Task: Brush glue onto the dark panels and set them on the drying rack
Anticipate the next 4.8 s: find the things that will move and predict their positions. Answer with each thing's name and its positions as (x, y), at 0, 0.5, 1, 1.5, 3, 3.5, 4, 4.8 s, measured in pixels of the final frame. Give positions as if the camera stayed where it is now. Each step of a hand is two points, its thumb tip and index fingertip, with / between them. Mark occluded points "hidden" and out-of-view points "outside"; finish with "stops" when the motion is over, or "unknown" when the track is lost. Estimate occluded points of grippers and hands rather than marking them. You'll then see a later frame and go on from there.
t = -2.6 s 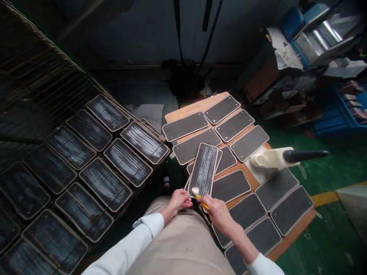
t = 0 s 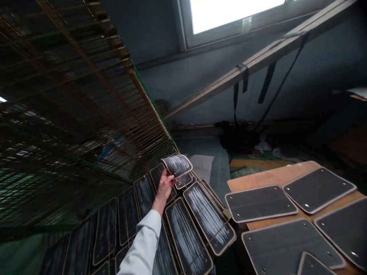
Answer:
dark panel with beige trim: (177, 165) (178, 167) (178, 168) (181, 173) stops
dark panel with beige trim: (314, 266) (314, 266) (314, 266) (314, 266) outside outside outside outside
left hand: (174, 175)/(170, 168) (178, 183)/(176, 177) (180, 189)/(177, 184) outside outside outside outside outside

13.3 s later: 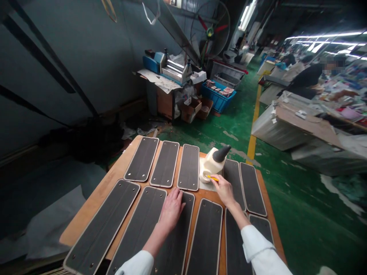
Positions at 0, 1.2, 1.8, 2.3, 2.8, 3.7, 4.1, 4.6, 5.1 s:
yellow-handled glue brush: (213, 178) (218, 181) (223, 187) (225, 189) (221, 186) (214, 188) (209, 179) (196, 151) (195, 148)
right hand: (213, 179)/(211, 177) (219, 182)/(221, 180) (225, 186)/(226, 188) (230, 191)/(230, 193) (222, 187)/(224, 186) (217, 193)/(210, 186) (209, 182)/(206, 177) (195, 152)/(193, 150) (194, 149)/(193, 148)

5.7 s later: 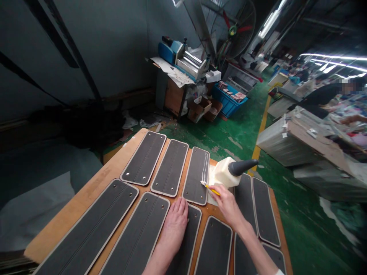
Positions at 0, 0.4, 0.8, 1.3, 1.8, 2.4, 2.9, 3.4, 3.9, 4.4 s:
yellow-handled glue brush: (211, 189) (212, 181) (207, 156) (203, 209) (202, 156) (202, 163) (196, 204) (206, 207) (186, 148) (174, 187)
left hand: (187, 216)/(188, 202) (187, 216)/(187, 202) (187, 216)/(188, 202) (185, 216)/(187, 201) (186, 214)/(187, 202) (187, 217)/(188, 202) (186, 217)/(187, 202) (187, 217)/(188, 202) (161, 199)/(164, 189) (163, 199)/(163, 189)
right hand: (213, 192)/(207, 189) (214, 184)/(209, 181) (207, 157)/(204, 155) (207, 212)/(200, 207) (202, 158)/(199, 156) (202, 164)/(199, 162) (200, 206)/(193, 202) (208, 208)/(201, 205) (186, 149)/(184, 147) (176, 193)/(171, 192)

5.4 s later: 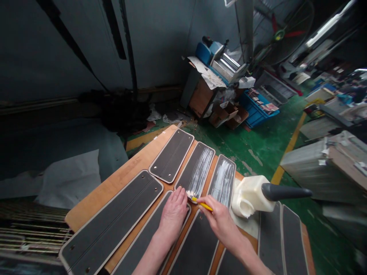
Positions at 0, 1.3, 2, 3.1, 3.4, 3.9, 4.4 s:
yellow-handled glue brush: (200, 202) (208, 155) (197, 150) (186, 138) (180, 141) (167, 166) (176, 145)
left hand: (186, 204)/(188, 193) (179, 205)/(181, 194) (170, 197)/(173, 186) (159, 185)/(158, 175) stops
right hand: (203, 205)/(197, 203) (209, 156)/(206, 155) (198, 152)/(195, 150) (185, 138)/(184, 138) (178, 143)/(176, 142) (171, 165)/(169, 163) (180, 142)/(180, 142)

